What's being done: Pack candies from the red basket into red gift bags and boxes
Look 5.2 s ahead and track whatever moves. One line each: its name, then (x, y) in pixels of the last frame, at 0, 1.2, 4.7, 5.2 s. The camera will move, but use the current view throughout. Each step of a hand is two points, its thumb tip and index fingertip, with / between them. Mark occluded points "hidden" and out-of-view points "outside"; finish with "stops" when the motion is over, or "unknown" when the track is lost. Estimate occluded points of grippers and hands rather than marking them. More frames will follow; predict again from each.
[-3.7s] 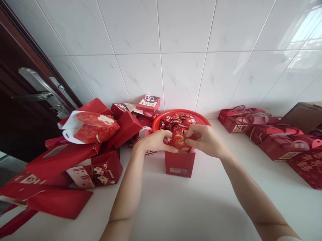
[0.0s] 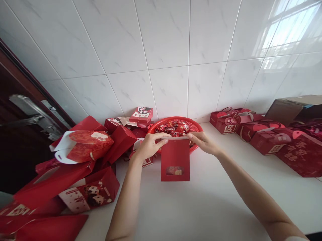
red gift bag with window: (175, 159) (183, 154) (285, 159) (285, 159)
red gift bag with window: (53, 183) (53, 183) (67, 178) hidden
left hand: (169, 140)/(172, 137) (172, 139)/(173, 139) (54, 179)/(44, 180) unknown
right hand: (186, 135)/(186, 145) (186, 135)/(185, 136) (194, 174)/(192, 179) (195, 175)/(193, 182)

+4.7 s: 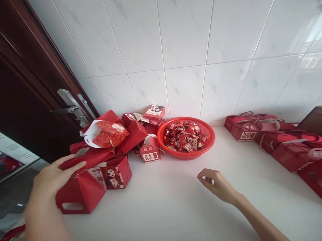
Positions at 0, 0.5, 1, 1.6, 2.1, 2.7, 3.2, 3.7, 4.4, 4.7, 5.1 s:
red gift bag with window: (90, 159) hidden hidden (187, 171) (182, 179) (180, 168) stops
right hand: (200, 177)/(198, 182) (201, 179)/(198, 185) (195, 181)/(193, 186) (209, 175)/(196, 163) (200, 167)/(201, 175) (187, 154)/(192, 163) (201, 129)/(202, 133) unknown

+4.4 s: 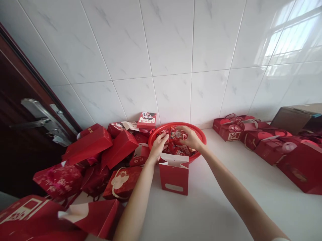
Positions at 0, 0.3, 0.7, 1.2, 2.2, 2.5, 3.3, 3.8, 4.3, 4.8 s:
handful of assorted wrapped candies: (165, 137) (165, 140) (167, 142) (168, 139) (167, 139) (168, 140) (168, 140) (168, 141) stops
white candy packet with red characters: hidden hidden hidden hidden (185, 134) (183, 132) (182, 141) hidden hidden hidden
right hand: (181, 140)/(175, 130) (172, 143)/(172, 132) (176, 136)/(178, 137) (181, 132)/(181, 132) (191, 133)/(189, 134) (187, 130)/(189, 132) (192, 151)/(191, 149) (184, 138)/(184, 135) (172, 138)/(173, 136) (184, 142)/(187, 145)

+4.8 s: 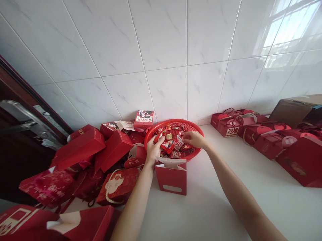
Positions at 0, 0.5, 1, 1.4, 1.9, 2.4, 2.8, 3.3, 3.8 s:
right hand: (182, 140)/(185, 143) (186, 151)/(180, 148) (185, 145)/(181, 145) (186, 148)/(180, 146) (181, 151)/(177, 147) (181, 154)/(178, 154) (177, 135)/(175, 135) (187, 133)/(186, 133) (186, 146)/(186, 147)

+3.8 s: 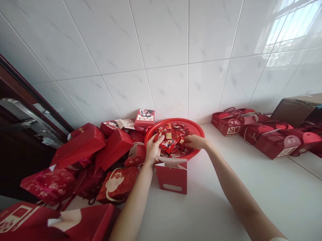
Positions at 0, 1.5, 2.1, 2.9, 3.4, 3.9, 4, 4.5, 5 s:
right hand: (186, 145)/(186, 147) (189, 145)/(187, 143) (186, 135)/(185, 132) unknown

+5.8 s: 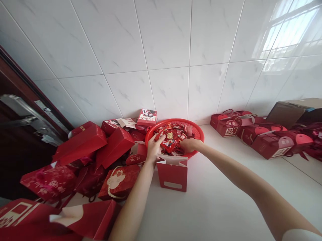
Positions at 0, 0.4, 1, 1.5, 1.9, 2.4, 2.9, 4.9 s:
handful of assorted wrapped candies: (168, 140) (166, 139) (162, 137) (163, 137) (158, 134) (139, 138) (155, 172) hidden
small bunch of red and white candies: hidden hidden (178, 136) (181, 134) (182, 132) (182, 150) (190, 149) (179, 142)
left hand: (166, 134)/(163, 133) (165, 133)/(162, 132) (160, 131)/(157, 128) (162, 133)/(159, 131) (158, 131)/(155, 129) (142, 134)/(138, 130) (159, 168)/(164, 161) unknown
right hand: (184, 154)/(183, 153) (176, 149)/(181, 151) (177, 139)/(182, 140) (181, 132)/(185, 132) (182, 131)/(186, 133) (177, 158)/(175, 157) (186, 144)/(186, 141) (178, 146)/(185, 142)

